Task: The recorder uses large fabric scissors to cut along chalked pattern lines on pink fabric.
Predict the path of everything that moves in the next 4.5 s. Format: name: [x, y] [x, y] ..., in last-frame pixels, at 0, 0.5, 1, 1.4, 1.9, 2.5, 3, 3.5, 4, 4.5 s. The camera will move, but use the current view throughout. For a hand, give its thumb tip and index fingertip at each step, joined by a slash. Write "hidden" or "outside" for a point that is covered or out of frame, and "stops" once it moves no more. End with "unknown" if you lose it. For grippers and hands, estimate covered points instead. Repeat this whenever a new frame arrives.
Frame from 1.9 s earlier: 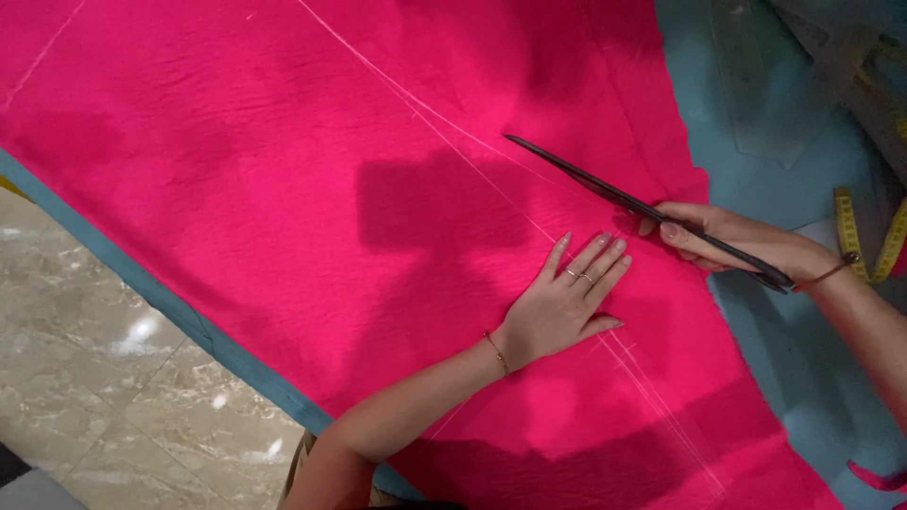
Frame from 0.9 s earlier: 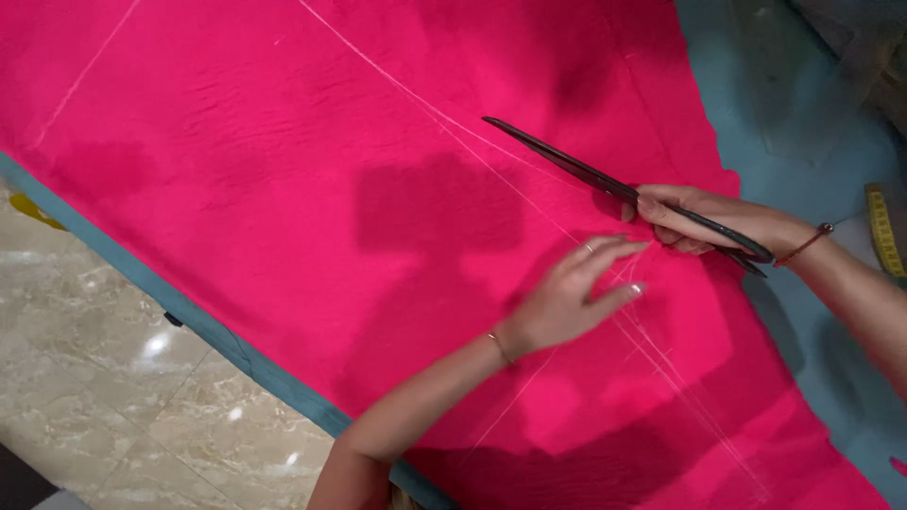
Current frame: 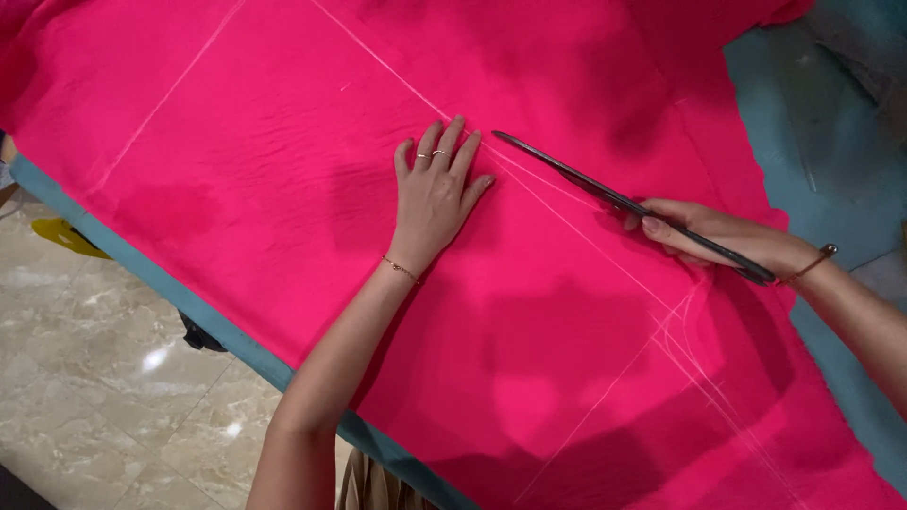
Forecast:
large black fabric scissors: [631, 207] [613, 197] [624, 208] [611, 194] [594, 172] [583, 160] [578, 159] [554, 133] [518, 99] [514, 90]
left hand: [493, 177]/[473, 131] [466, 142]/[449, 99] [467, 141]/[451, 96] [475, 144]/[457, 95] [456, 123]/[433, 71] [451, 113]/[427, 63] [445, 106]/[421, 55] [447, 98]/[412, 42] [446, 93]/[401, 27] [447, 93]/[401, 24]
right hand: [636, 226]/[626, 227] [621, 211]/[598, 224] [636, 213]/[607, 238] [619, 201]/[599, 223] [603, 183]/[580, 200] [591, 175]/[585, 198] [590, 164]/[580, 200] [561, 143]/[558, 172] [522, 106]/[528, 144] [512, 95]/[527, 133]

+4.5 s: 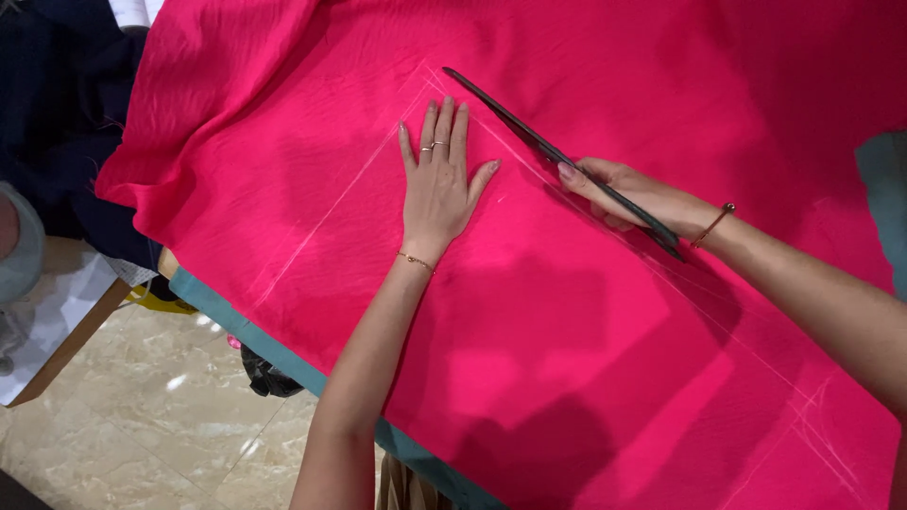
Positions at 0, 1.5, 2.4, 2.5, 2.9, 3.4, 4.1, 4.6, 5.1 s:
large black fabric scissors: [564, 163] [587, 218] outside outside outside [332, 501] [247, 438] [253, 420] [275, 397]
left hand: [499, 164]/[458, 106] [486, 161]/[446, 111] [264, 295]/[252, 289] [263, 288]/[253, 282] [274, 274]/[273, 262] [261, 303]/[286, 302] [289, 330]/[294, 339] [287, 334]/[288, 344] [286, 334]/[284, 344]
right hand: [563, 169]/[576, 200] [600, 240]/[579, 251] outside outside outside/[412, 500] outside/[339, 472] [227, 463]/[260, 420] [238, 444]/[253, 407] [263, 418]/[268, 389]

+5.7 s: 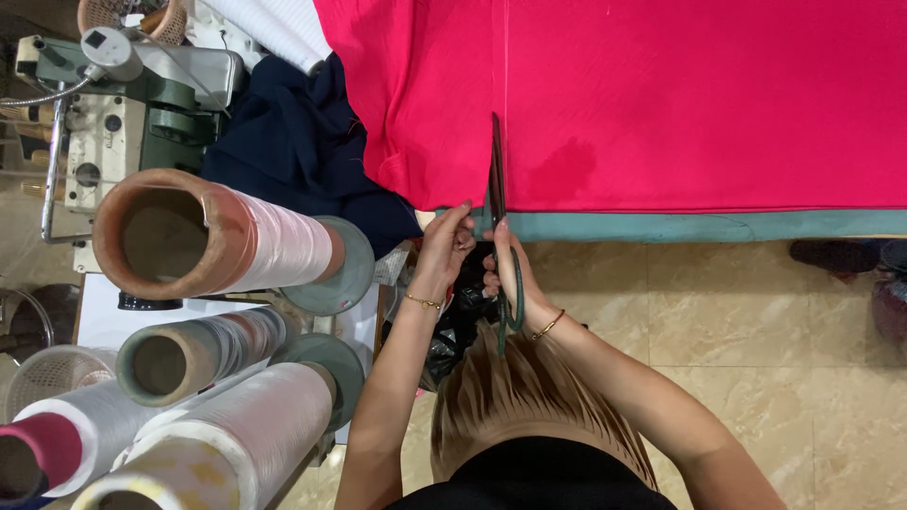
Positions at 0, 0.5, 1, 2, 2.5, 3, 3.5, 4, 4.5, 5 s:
large black fabric scissors: [499, 227] [507, 201] [513, 140] [508, 104] [504, 73] [504, 59] [494, 61] [520, 124] [793, 372] outside
pink fabric remnant: [418, 102] [420, 99] [414, 96] [400, 90] [405, 97] [408, 95] [402, 93] [371, 77] [319, 57] [319, 57]
left hand: [465, 205]/[464, 215] [464, 206]/[462, 216] [455, 208]/[456, 212] [443, 211]/[447, 216] [442, 217]/[442, 222] [443, 216]/[446, 222] [439, 215]/[440, 220] [434, 209]/[432, 202] [463, 216]/[424, 198] [410, 204]/[376, 205]
right hand: [505, 222]/[483, 237] [514, 187]/[488, 209] [516, 130]/[493, 166] [508, 88]/[487, 125] [507, 55]/[482, 101] [506, 38]/[481, 89] [495, 38]/[473, 85] [528, 131]/[496, 163] [765, 383]/[724, 362] outside/[855, 442]

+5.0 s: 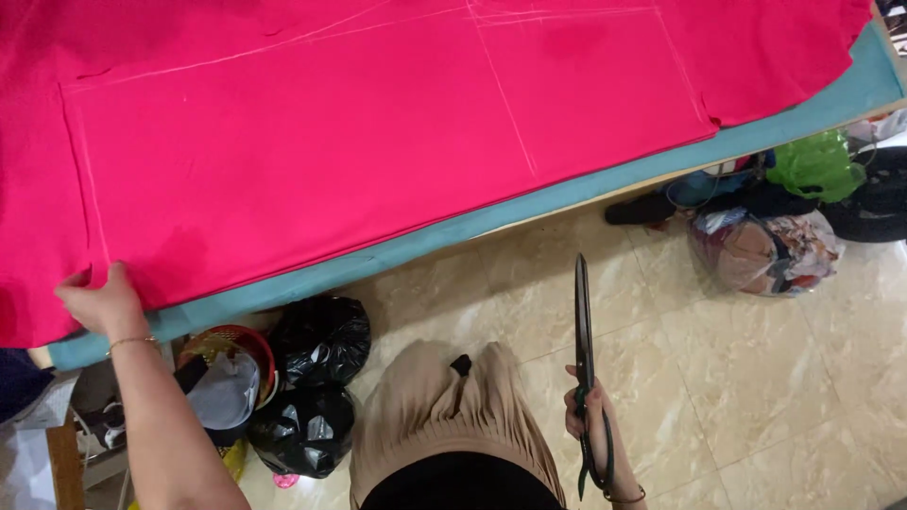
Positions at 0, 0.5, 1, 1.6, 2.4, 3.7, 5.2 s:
large black fabric scissors: [585, 380] [625, 292] [681, 170] [718, 165] outside outside outside
chalk-marked pink fabric panel: [390, 135] [390, 135] [390, 135] [390, 135] [390, 135] [376, 201] [371, 234]
pink fabric remnant: [43, 127] [43, 127] [43, 127] outside outside outside outside
left hand: [120, 266]/[74, 278] [297, 139]/[273, 121] [405, 61]/[398, 33] [418, 21]/outside unknown
right hand: [596, 381]/[569, 369] [606, 304]/[624, 281] [646, 156]/[675, 158] [700, 166]/[735, 148] outside [532, 123]/[529, 68] [641, 261]/[639, 258]

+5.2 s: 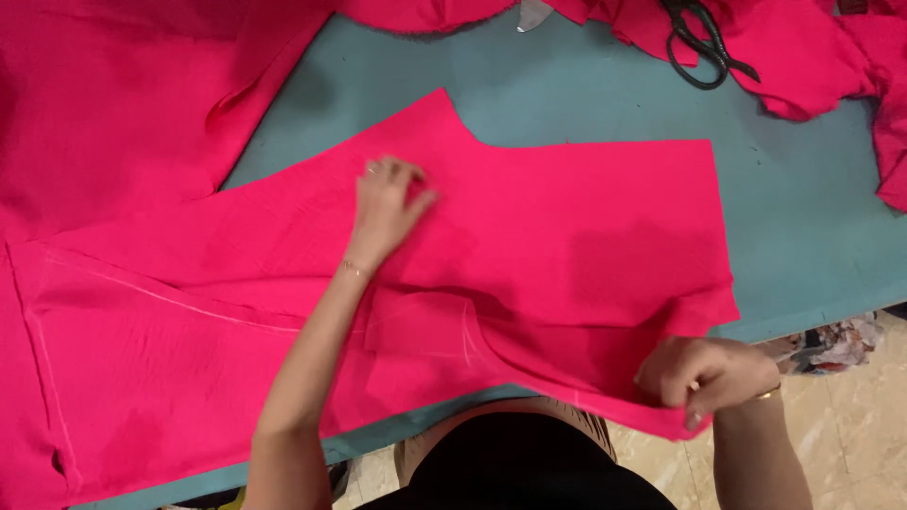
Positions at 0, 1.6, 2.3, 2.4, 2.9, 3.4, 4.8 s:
chalk-marked pink fabric panel: [397, 297] [373, 291] [382, 275] [400, 242] stops
white square tailor's chalk: outside outside outside outside outside hidden [761, 112]
right hand: [691, 418]/[688, 403] [589, 369]/[579, 349] [619, 158]/[618, 152] outside outside unknown

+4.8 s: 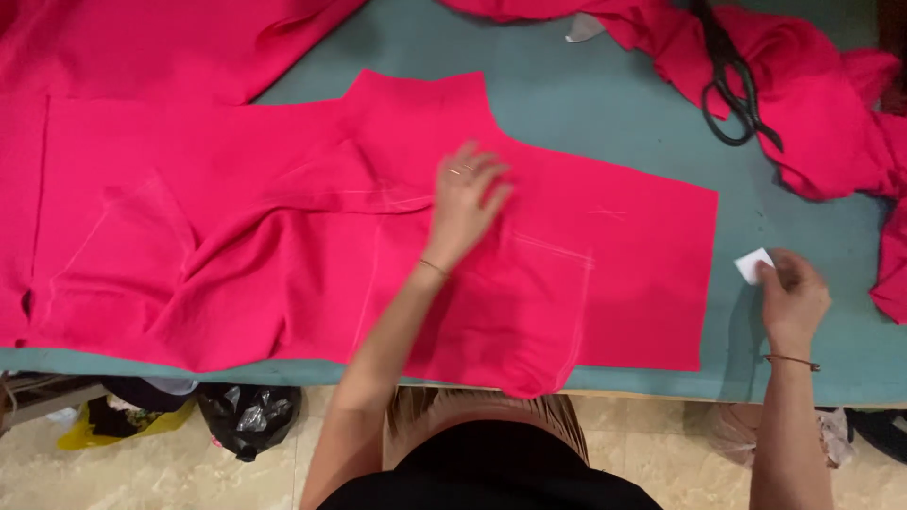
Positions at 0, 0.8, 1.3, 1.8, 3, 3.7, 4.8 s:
chalk-marked pink fabric panel: [376, 248] [366, 236] [347, 260] [346, 260] [339, 253] [346, 218] [367, 228]
white square tailor's chalk: [754, 265] [621, 239] stops
left hand: [506, 190]/[501, 167] [309, 120]/[305, 115] [374, 125]/[366, 107] [401, 126]/[397, 118] [250, 269]/[259, 265] [148, 17]/[157, 29] [350, 82]/[344, 67]
right hand: [765, 267]/[778, 259] [437, 227]/[451, 210] [499, 420]/[501, 371] [496, 434]/[479, 382] [616, 398]/[615, 386] [632, 333]/[632, 316] [610, 249]/[621, 241]

